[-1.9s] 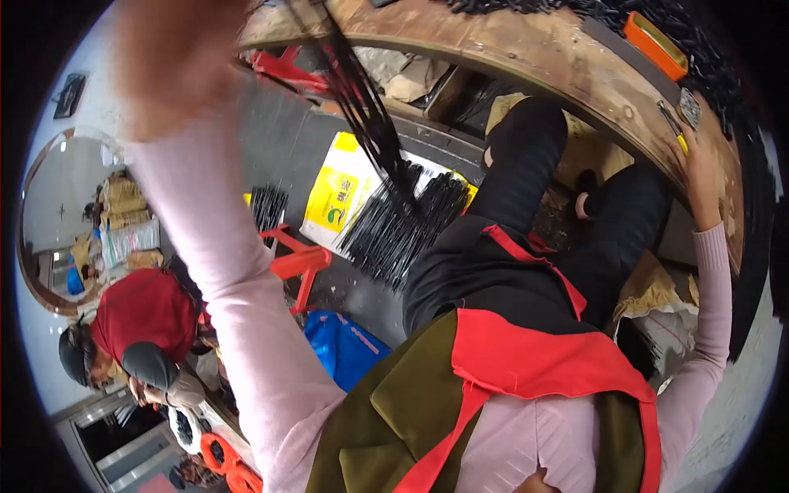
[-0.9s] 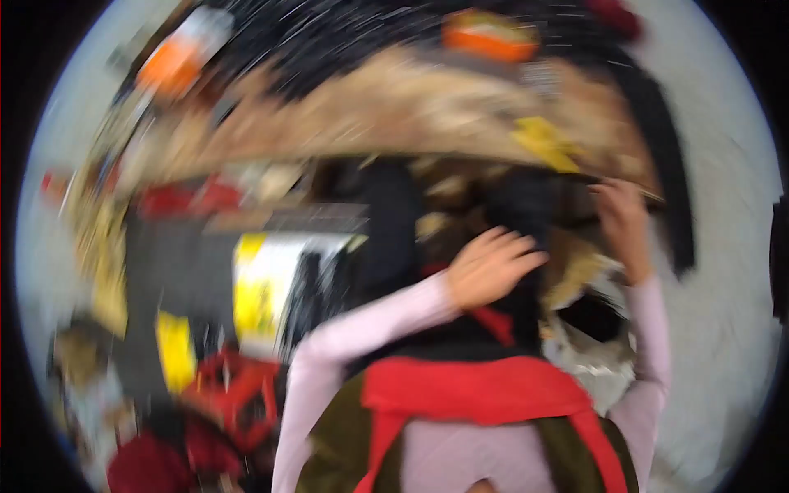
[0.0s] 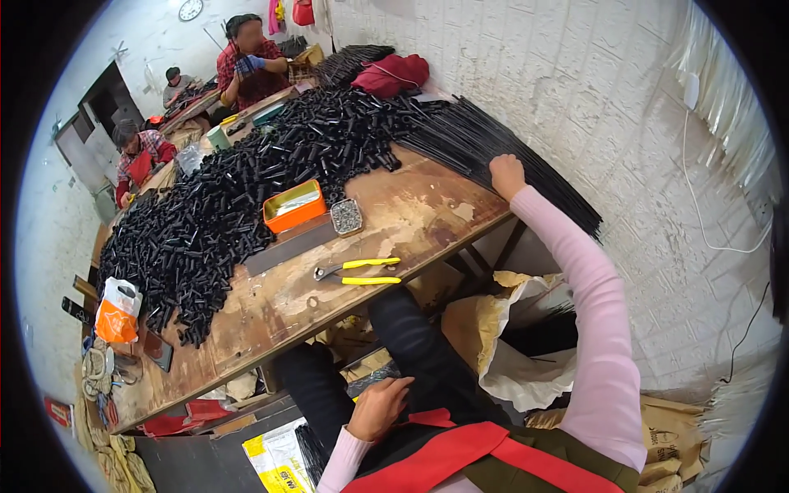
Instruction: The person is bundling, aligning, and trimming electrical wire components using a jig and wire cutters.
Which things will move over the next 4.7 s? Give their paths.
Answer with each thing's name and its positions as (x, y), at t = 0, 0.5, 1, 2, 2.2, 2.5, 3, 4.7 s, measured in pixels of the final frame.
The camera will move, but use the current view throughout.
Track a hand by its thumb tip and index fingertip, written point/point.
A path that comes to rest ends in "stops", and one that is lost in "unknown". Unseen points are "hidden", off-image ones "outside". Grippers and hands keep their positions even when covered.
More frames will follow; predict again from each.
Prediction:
bundle of black ribs: hidden (529, 128) (414, 134) (211, 309) (218, 328) (216, 330) (263, 343) (295, 307)
left hand: (406, 393)/(410, 380) (398, 398)/(401, 385) (331, 325)/(344, 315) (218, 337)/(243, 337) (208, 333)/(223, 336) (213, 328)/(221, 327) (240, 336)/(288, 319) (300, 330)/(319, 300)
right hand: (498, 170)/(499, 168) (497, 121)/(507, 118) (383, 70)/(374, 91) (180, 227)/(192, 223) (185, 213)/(202, 212) (222, 78)/(212, 105) (168, 181)/(165, 201) (484, 169)/(488, 166)

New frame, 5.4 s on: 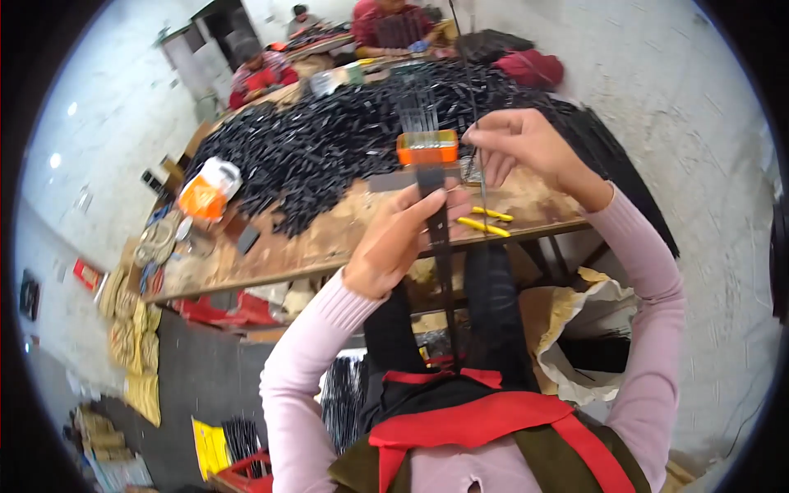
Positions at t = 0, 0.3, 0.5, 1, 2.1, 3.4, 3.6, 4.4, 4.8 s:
bundle of black ribs: (435, 210) (399, 219) (380, 228) (402, 217) (422, 224) (405, 188) (405, 198) (402, 200) (403, 204)
single black rib: (477, 142) (409, 199) hidden hidden hidden hidden hidden hidden hidden
thin metal pin: hidden hidden hidden hidden hidden (424, 135) (414, 167) (415, 176) (416, 178)
left hand: (440, 193)/(453, 186) (407, 214)/(416, 208) (388, 222)/(399, 213) (407, 224)/(421, 216) (394, 217)/(401, 211) (420, 207)/(419, 179) (409, 194)/(413, 180) (402, 187)/(409, 179) (403, 195)/(408, 179)
right hand: (473, 137)/(470, 145) (410, 195)/(404, 190) (455, 186)/(451, 168) (460, 175)/(453, 158) (416, 256)/(409, 255) (428, 138)/(423, 131) (445, 175)/(414, 159) (457, 193)/(419, 169) (456, 189)/(432, 167)

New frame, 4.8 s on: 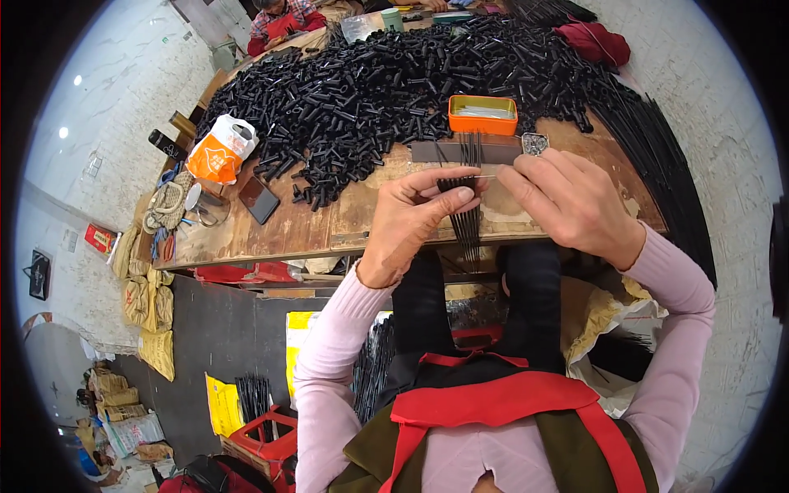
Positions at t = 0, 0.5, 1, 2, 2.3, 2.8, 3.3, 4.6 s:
thin metal pin: (488, 176) (481, 184) (473, 181) (478, 291) (478, 292) (480, 291) hidden (482, 285)
thin metal pin: hidden hidden hidden (480, 115) (478, 136) (468, 136) (469, 136) (469, 113)
left hand: (467, 192)/(473, 170) (469, 199)/(479, 176) (475, 198)/(484, 173) (456, 234)/(488, 202) stops
right hand: (535, 198)/(514, 169) (525, 205)/(505, 180) (539, 205)/(511, 176) (494, 111)/(493, 110) (498, 143)/(491, 137) (495, 150)/(481, 137) (500, 150)/(483, 136) (479, 119)/(481, 116)

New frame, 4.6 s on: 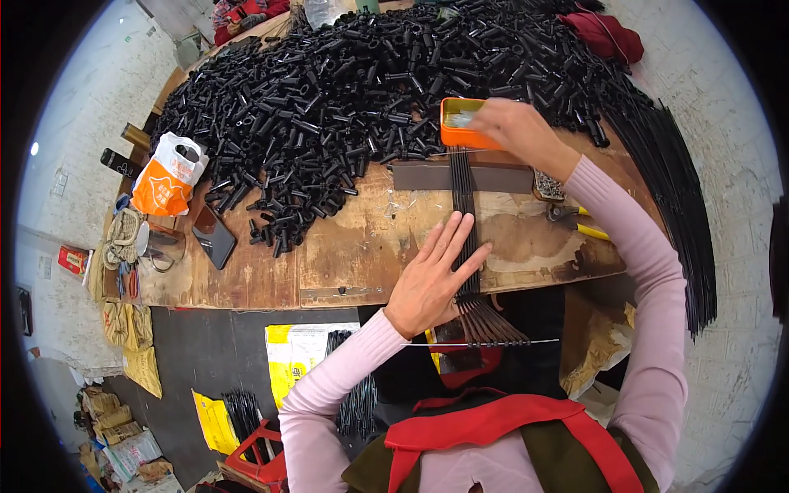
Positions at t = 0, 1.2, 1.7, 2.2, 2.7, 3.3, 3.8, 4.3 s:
bundle of black ribs: (467, 250) (467, 293) (467, 293) (467, 294) (467, 294) (467, 294) (468, 294) (468, 282)
thin metal pin: (482, 344) (449, 458) (449, 457) (449, 457) (450, 457) (451, 458) (453, 459) (466, 382)
thin metal pin: (466, 121) (456, 166) (455, 166) (456, 166) (457, 166) (456, 165) (468, 162) (487, 171)
left hand: (448, 276)/(492, 242) (446, 301)/(491, 263) unknown
right hand: (479, 129)/(482, 124) (502, 170)/(488, 159) (502, 170)/(487, 159) (502, 170)/(486, 159) (503, 172)/(486, 158) (491, 165)/(485, 158) (496, 163)/(492, 152) (485, 339)/(452, 303)

